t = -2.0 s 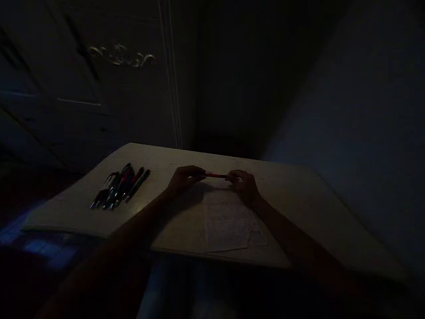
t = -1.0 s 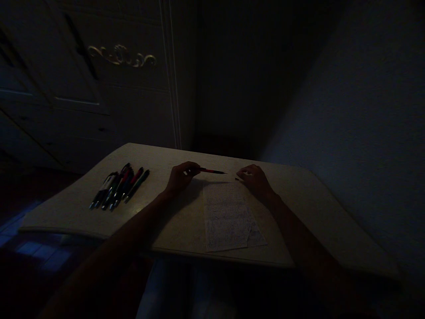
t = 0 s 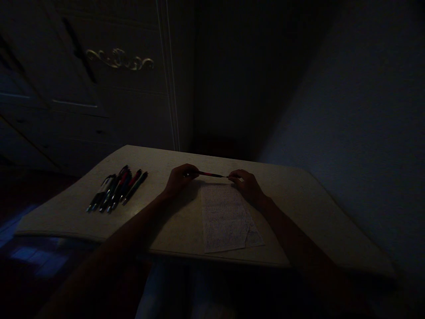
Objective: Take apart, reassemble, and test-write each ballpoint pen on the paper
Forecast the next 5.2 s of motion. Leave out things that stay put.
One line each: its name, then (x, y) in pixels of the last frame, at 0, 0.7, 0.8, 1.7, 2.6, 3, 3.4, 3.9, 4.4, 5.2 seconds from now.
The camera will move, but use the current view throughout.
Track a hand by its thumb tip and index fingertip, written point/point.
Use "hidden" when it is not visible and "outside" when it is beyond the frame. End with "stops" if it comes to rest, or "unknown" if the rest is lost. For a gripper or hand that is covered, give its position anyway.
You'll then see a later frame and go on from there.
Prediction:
red ballpoint pen with black grip: (204, 174) (203, 173) (203, 172) (209, 175) (211, 173) (213, 173) (212, 174) (212, 175) (213, 172) (212, 177)

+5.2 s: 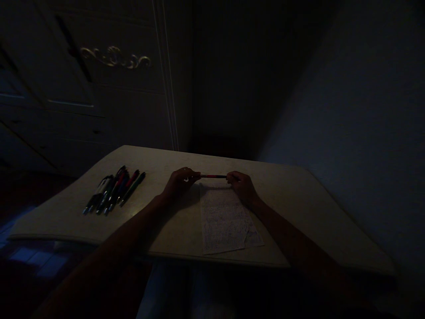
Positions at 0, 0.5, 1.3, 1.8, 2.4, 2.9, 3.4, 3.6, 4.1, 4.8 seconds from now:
red ballpoint pen with black grip: (211, 176) (209, 172) (191, 176) (190, 176) (189, 177) (191, 176) (192, 177) (192, 178) (198, 175) (212, 173)
left hand: (200, 178)/(200, 177) (202, 170)/(199, 171) (181, 162)/(183, 165) (179, 162)/(181, 164) (178, 163)/(179, 167) (180, 161)/(184, 166) (181, 163)/(186, 162) (181, 164)/(184, 164) (186, 161)/(194, 159) (191, 156)/(205, 158)
right hand: (228, 177)/(227, 181) (226, 174)/(224, 180) (229, 170)/(225, 176) (228, 171)/(224, 177) (227, 172)/(224, 178) (227, 172)/(223, 179) (227, 173)/(223, 179) (227, 173)/(223, 179) (219, 178)/(216, 180) (219, 179)/(220, 179)

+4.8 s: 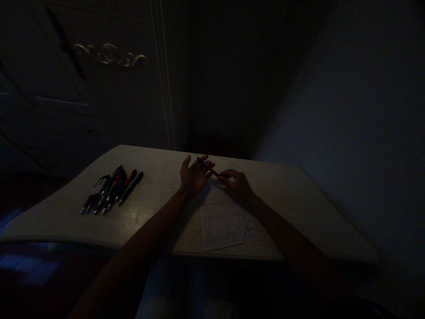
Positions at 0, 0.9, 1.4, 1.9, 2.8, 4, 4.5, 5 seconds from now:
red ballpoint pen with black grip: (212, 171) (291, 183) (296, 187) stops
dark green ballpoint pen: (131, 188) (131, 188) (131, 188) (131, 188) hidden (212, 170) (213, 174) (212, 175)
right hand: (218, 177)/(218, 178) (293, 186)/(290, 188) (300, 188)/(295, 189) (255, 183)/(252, 186) (225, 177)/(228, 187) (224, 164)/(226, 177) (226, 166)/(226, 179) (225, 171)/(223, 175)

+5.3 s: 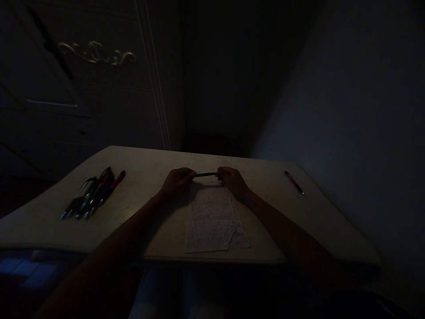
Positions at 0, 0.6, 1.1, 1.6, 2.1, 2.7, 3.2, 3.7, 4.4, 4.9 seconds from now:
small metal pen tip cone: hidden hidden hidden (219, 172) (243, 169) stops
left hand: (196, 173)/(195, 179) (195, 173)/(193, 179) (196, 173)/(193, 178) (194, 173)/(192, 178) (193, 173)/(191, 176) (193, 173)/(192, 176) (196, 178)/(198, 177) (202, 179)/(200, 178) (199, 175)/(198, 171) (199, 174)/(197, 169)
right hand: (217, 168)/(216, 176) (216, 169)/(215, 175) (215, 173)/(216, 171) (219, 172)/(218, 172) (245, 172)/(241, 173) (244, 172)/(240, 168) (211, 180)/(207, 174) (219, 181)/(210, 180) (222, 177)/(214, 176) (221, 178)/(213, 177)

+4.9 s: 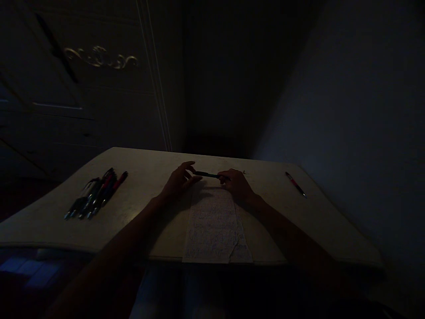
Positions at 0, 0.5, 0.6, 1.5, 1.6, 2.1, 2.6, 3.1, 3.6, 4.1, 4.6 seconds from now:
dark green ballpoint pen: (205, 175) (205, 176) (205, 175) (203, 175) (203, 175) (203, 176) (203, 176) (202, 177) (199, 176) (195, 176) (193, 177)
left hand: (200, 175)/(198, 170) (199, 174)/(197, 176) (202, 179)/(199, 171) (195, 171)/(192, 183) (196, 172)/(193, 180) (197, 176)/(194, 179) (199, 179)/(195, 169) (196, 173)/(189, 186) (194, 176)/(193, 174) (190, 174)/(192, 171) (186, 179)/(190, 175)

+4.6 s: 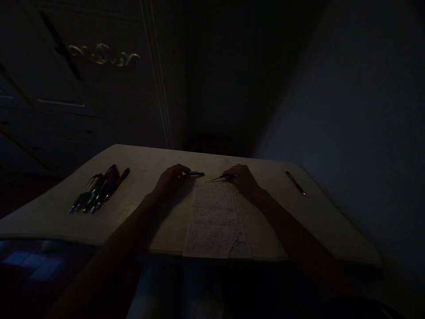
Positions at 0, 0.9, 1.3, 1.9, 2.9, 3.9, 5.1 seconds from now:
black pen grip section: (226, 176) (221, 176) (225, 177) (239, 167) hidden (241, 189) (241, 189)
thin ink refill: (217, 178) (208, 177) stops
left hand: (187, 176)/(191, 173) (196, 181)/(198, 181) (194, 179)/(197, 179) (193, 177)/(195, 178) (198, 179)/(201, 179) (189, 171)/(194, 165) (205, 181)/(207, 182)
right hand: (225, 178)/(221, 177) (219, 180)/(215, 178) (224, 178)/(219, 177) (238, 169)/(235, 167) (219, 179)/(217, 178) (242, 158)/(240, 166) (222, 170)/(225, 173)

